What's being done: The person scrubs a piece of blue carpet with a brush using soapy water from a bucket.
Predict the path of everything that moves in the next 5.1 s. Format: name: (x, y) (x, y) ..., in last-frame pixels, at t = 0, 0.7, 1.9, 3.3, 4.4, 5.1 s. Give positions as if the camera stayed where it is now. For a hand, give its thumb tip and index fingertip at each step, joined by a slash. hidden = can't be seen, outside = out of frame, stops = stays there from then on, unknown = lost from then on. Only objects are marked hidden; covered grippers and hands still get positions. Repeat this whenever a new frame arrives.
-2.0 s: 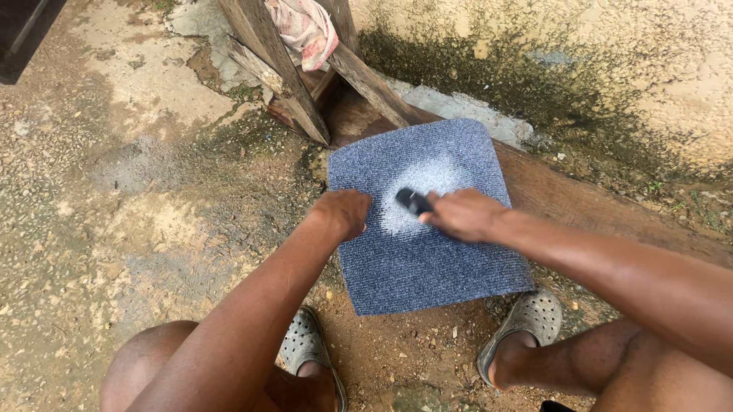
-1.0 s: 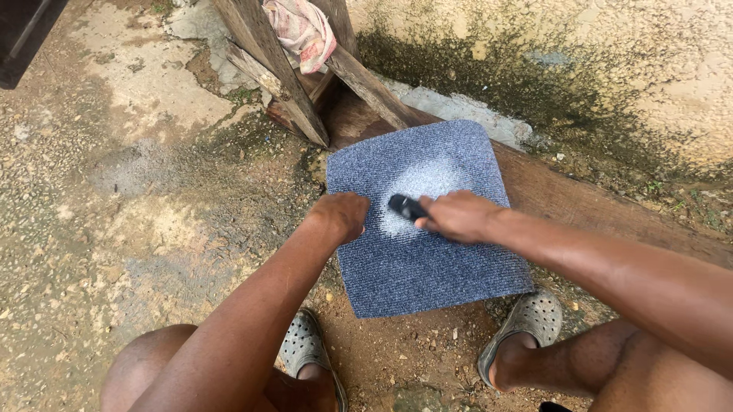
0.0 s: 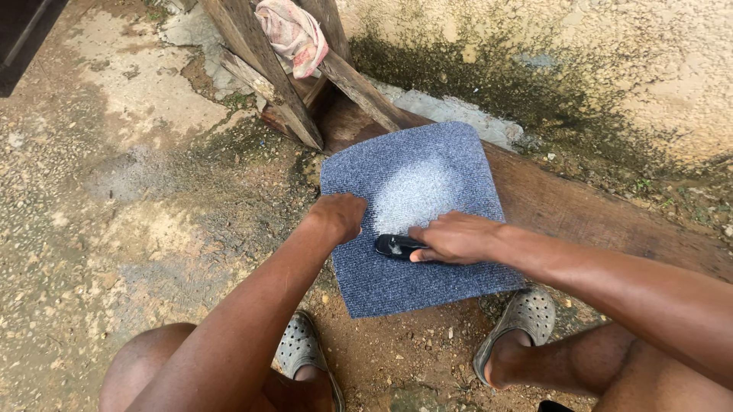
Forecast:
black scrubbing brush: (407, 248) (435, 199) (416, 226) (404, 238) (416, 203) (429, 187)
right hand: (414, 256)/(425, 246) (429, 213)/(448, 208) (418, 233)/(436, 229) (407, 245)/(421, 234) (422, 210)/(436, 211) (429, 192)/(442, 188)

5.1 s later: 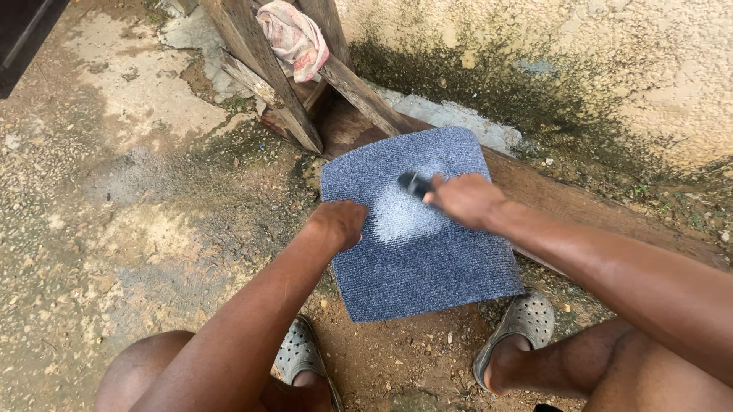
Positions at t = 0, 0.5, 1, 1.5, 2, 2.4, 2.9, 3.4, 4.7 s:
black scrubbing brush: (426, 191) (428, 188) (427, 190) (402, 219) (407, 216) (440, 186) (431, 192) (423, 201) (427, 176)
right hand: (426, 196)/(439, 192) (429, 194)/(442, 192) (428, 199)/(439, 192) (407, 226)/(422, 218) (412, 221)/(426, 215) (439, 193)/(454, 194) (437, 194)/(449, 195) (427, 207)/(441, 206) (424, 186)/(439, 188)

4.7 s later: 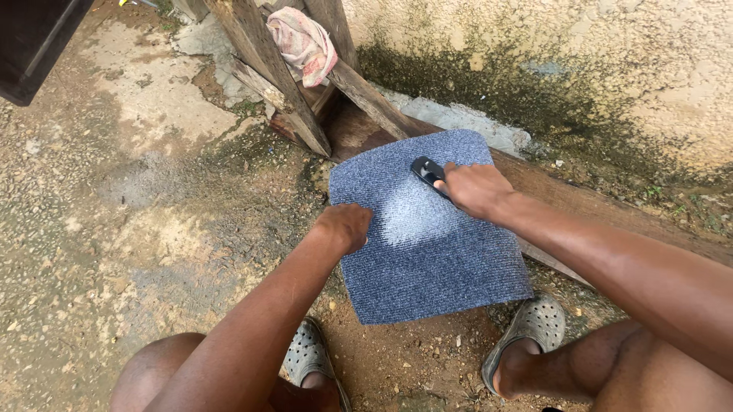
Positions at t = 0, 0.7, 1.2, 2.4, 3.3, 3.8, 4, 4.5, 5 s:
black scrubbing brush: (436, 179) (412, 224) (405, 229) (445, 180) (455, 174) (446, 175) (428, 212) (404, 207) (349, 212)
left hand: (354, 229)/(358, 226) (357, 229)/(359, 225) (357, 232)/(357, 223) (356, 235)/(347, 237) (366, 236)/(358, 226) (366, 237)/(358, 227) (364, 222)/(377, 207) (388, 223)/(387, 201) (331, 221)/(329, 218)
right hand: (433, 188)/(448, 191) (417, 226)/(434, 228) (412, 230)/(426, 227) (447, 187)/(458, 188) (452, 183)/(466, 184) (444, 183)/(460, 185) (431, 215)/(446, 216) (405, 219)/(424, 198) (400, 279)/(384, 227)

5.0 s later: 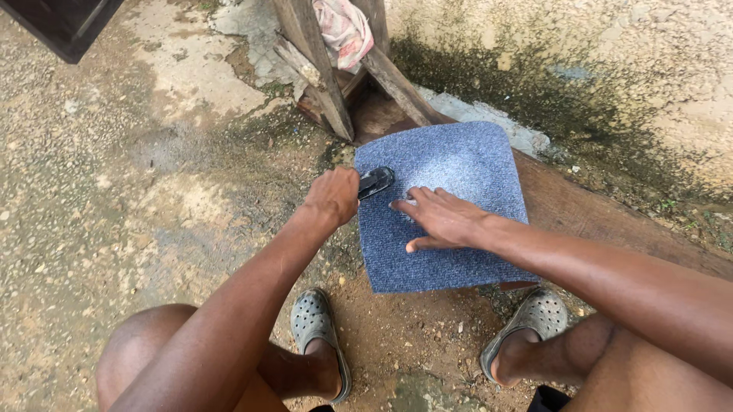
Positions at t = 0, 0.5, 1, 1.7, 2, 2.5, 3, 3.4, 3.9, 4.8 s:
black scrubbing brush: (365, 187) (365, 191) (332, 163) (400, 200) (406, 207) (407, 214) (404, 221) (403, 218) (419, 191) (435, 161)
blue carpet piece: (443, 208) (441, 201) (462, 197) (481, 182) (477, 187) (477, 186) (473, 185) (465, 183) (490, 188) (441, 213)
left hand: (348, 193)/(346, 191) (347, 194)/(349, 189) (326, 181)/(317, 178) (412, 196)/(392, 195) (410, 201)/(401, 211) (405, 221)/(402, 215) (409, 219)/(405, 218) (411, 218)/(405, 223) (425, 183)/(414, 190) (437, 162)/(425, 151)
right hand: (411, 252)/(398, 203) (373, 280)/(360, 248) (388, 188)/(403, 165) (508, 147)/(511, 152) (508, 150)/(514, 147) (504, 165)/(508, 165) (493, 170)/(495, 174) (492, 164)/(494, 167) (523, 152)/(525, 151) (481, 146)/(478, 129)

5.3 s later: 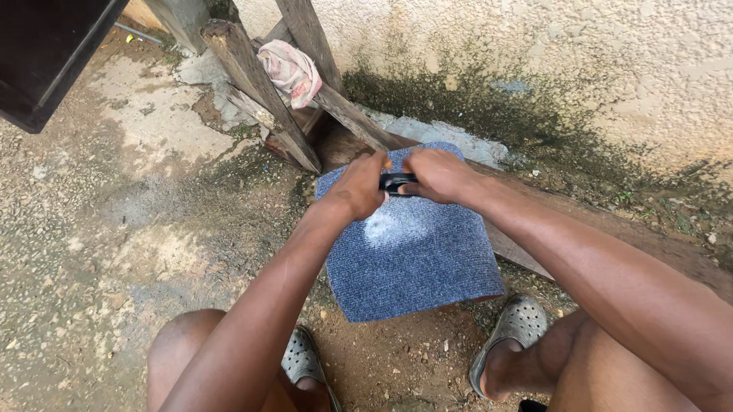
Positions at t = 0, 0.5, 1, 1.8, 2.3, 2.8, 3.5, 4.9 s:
black scrubbing brush: (395, 184) (396, 215) (392, 226) (434, 181) (435, 176) (430, 176) (392, 226) (407, 238)
left hand: (385, 195)/(385, 163) (350, 212)/(357, 198) (353, 222)/(350, 207) (355, 226)/(351, 213) (355, 225)/(352, 211) (356, 225)/(352, 215) (350, 223)/(350, 222) (360, 229)/(358, 217)
right hand: (401, 196)/(411, 178) (411, 224)/(419, 216) (399, 236)/(406, 233) (427, 191)/(443, 199) (428, 186)/(446, 194) (422, 184)/(436, 191) (394, 235)/(407, 232) (411, 252)/(425, 252)

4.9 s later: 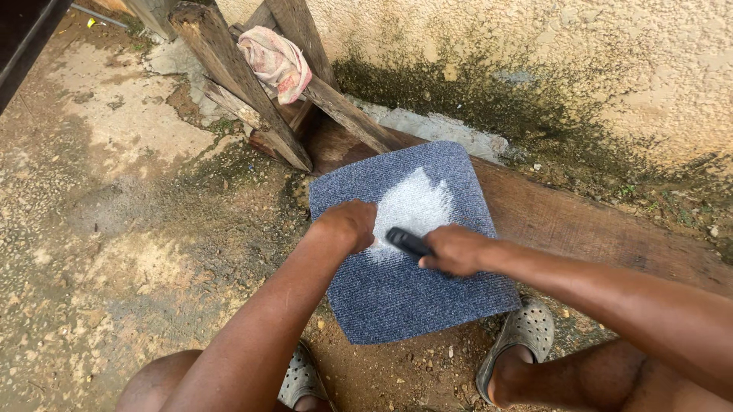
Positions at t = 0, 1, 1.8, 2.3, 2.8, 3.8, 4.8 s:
black scrubbing brush: (417, 247) (439, 192) (390, 227) (404, 210) (416, 192) (404, 204) (415, 208)
blue carpet piece: (410, 244) (416, 243) (418, 240) (419, 239) stops
left hand: (368, 242)/(364, 227) (367, 234)/(360, 216) (340, 233)/(343, 225) (350, 240)/(342, 221) (350, 243)/(341, 221) (350, 244)/(342, 224) (341, 235)/(319, 202)
right hand: (422, 263)/(436, 262) (433, 202)/(451, 212) (393, 242)/(410, 242) (401, 219)/(418, 225) (411, 197)/(426, 209) (402, 212)/(419, 217) (410, 212)/(434, 222)

